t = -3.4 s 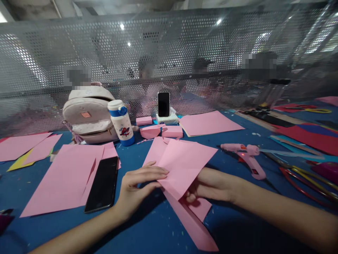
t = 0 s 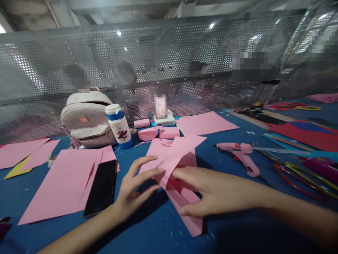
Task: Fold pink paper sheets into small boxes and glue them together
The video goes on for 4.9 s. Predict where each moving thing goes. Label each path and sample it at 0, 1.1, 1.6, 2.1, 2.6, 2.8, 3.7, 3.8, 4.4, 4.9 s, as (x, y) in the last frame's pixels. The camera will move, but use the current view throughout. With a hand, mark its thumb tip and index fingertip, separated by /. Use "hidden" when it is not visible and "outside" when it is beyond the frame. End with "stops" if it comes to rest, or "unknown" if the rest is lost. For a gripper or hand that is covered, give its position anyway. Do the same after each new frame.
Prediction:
creased pink paper sheet: (177, 174) (164, 157) (157, 159) stops
left hand: (158, 184)/(163, 169) (156, 181)/(153, 158) (155, 185)/(159, 169) (158, 182)/(163, 171) (154, 177)/(159, 170) (153, 177)/(158, 173) (152, 174)/(157, 178) stops
right hand: (182, 216)/(165, 183) (176, 174)/(173, 183) (175, 176)/(176, 180) (174, 179)/(172, 179) (174, 175)/(171, 173) stops

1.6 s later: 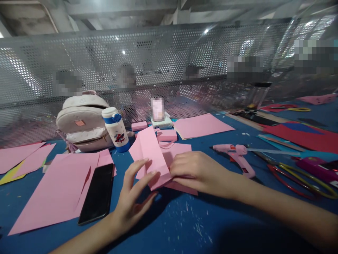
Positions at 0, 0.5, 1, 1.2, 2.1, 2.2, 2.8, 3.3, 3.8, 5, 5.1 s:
left hand: (151, 188)/(155, 172) (154, 186)/(158, 175) (150, 181)/(155, 173) (149, 181)/(154, 176) (148, 178)/(152, 181) (149, 178)/(152, 182) (148, 179)/(152, 183) (149, 178)/(152, 182) (150, 178)/(152, 182) (150, 181)/(152, 186) (151, 182)/(153, 187)
right hand: (171, 179)/(172, 183) (170, 182)/(168, 182) (169, 177)/(167, 176) (169, 177)/(167, 176) (168, 177)/(167, 176) (168, 177)/(167, 176) (168, 177)/(167, 177) (168, 177)/(168, 177) (168, 177)/(167, 177) (166, 181)/(166, 181) (166, 182)/(167, 182)

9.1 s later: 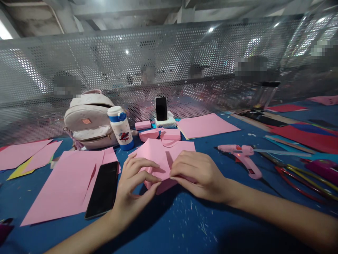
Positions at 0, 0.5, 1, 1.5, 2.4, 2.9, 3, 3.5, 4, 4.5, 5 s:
creased pink paper sheet: (158, 162) (158, 162) (158, 164) (158, 163) (157, 162) (155, 157) (155, 158) (156, 161) (157, 163) (157, 164) (161, 164)
left hand: (156, 178)/(160, 184) (157, 177)/(158, 180) (156, 179)/(158, 184) (155, 179)/(158, 184) (153, 179)/(157, 184) (152, 180)/(156, 184) (152, 179)/(156, 185) (150, 177)/(155, 181) (156, 179)/(158, 181) (155, 176)/(155, 180) (152, 173)/(154, 177)
right hand: (173, 175)/(172, 177) (172, 174)/(173, 174) (171, 184)/(173, 179) (174, 177)/(174, 177) (175, 173)/(175, 177) (176, 174)/(175, 177) (176, 175)/(176, 179) (176, 170)/(177, 174) (176, 175)/(175, 177) (176, 176)/(175, 177) (181, 176)/(175, 172)

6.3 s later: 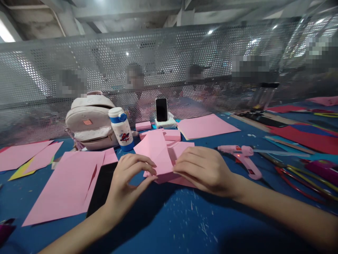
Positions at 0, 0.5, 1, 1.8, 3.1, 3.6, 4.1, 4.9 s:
creased pink paper sheet: (158, 155) (159, 154) (160, 156) (156, 158) (171, 148) (154, 174) (162, 178) (160, 180)
left hand: (155, 174)/(154, 175) (155, 174)/(152, 179) (156, 173)/(157, 175) (155, 174)/(151, 176) (157, 167)/(160, 162) (155, 171)/(154, 157) (168, 212)/(173, 193) unknown
right hand: (178, 169)/(174, 170) (178, 169)/(174, 170) (176, 173)/(174, 174) (176, 170)/(174, 171) (191, 132)/(192, 135) (171, 167)/(167, 169) (179, 169)/(167, 147) (177, 186)/(169, 160)

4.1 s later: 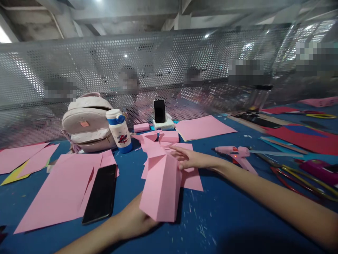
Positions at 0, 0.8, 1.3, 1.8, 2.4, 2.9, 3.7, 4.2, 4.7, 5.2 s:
creased pink paper sheet: (160, 180) (158, 181) (159, 173) (162, 174) (163, 167) (164, 166) (167, 169) stops
right hand: (177, 170)/(165, 148) (175, 188)/(166, 161) (175, 176)/(169, 160) (178, 175)/(174, 167) (178, 175)/(179, 148) (181, 192)/(177, 150) (176, 170)/(177, 147) (179, 164)/(170, 157) (174, 172)/(169, 152) (182, 174)/(168, 159)

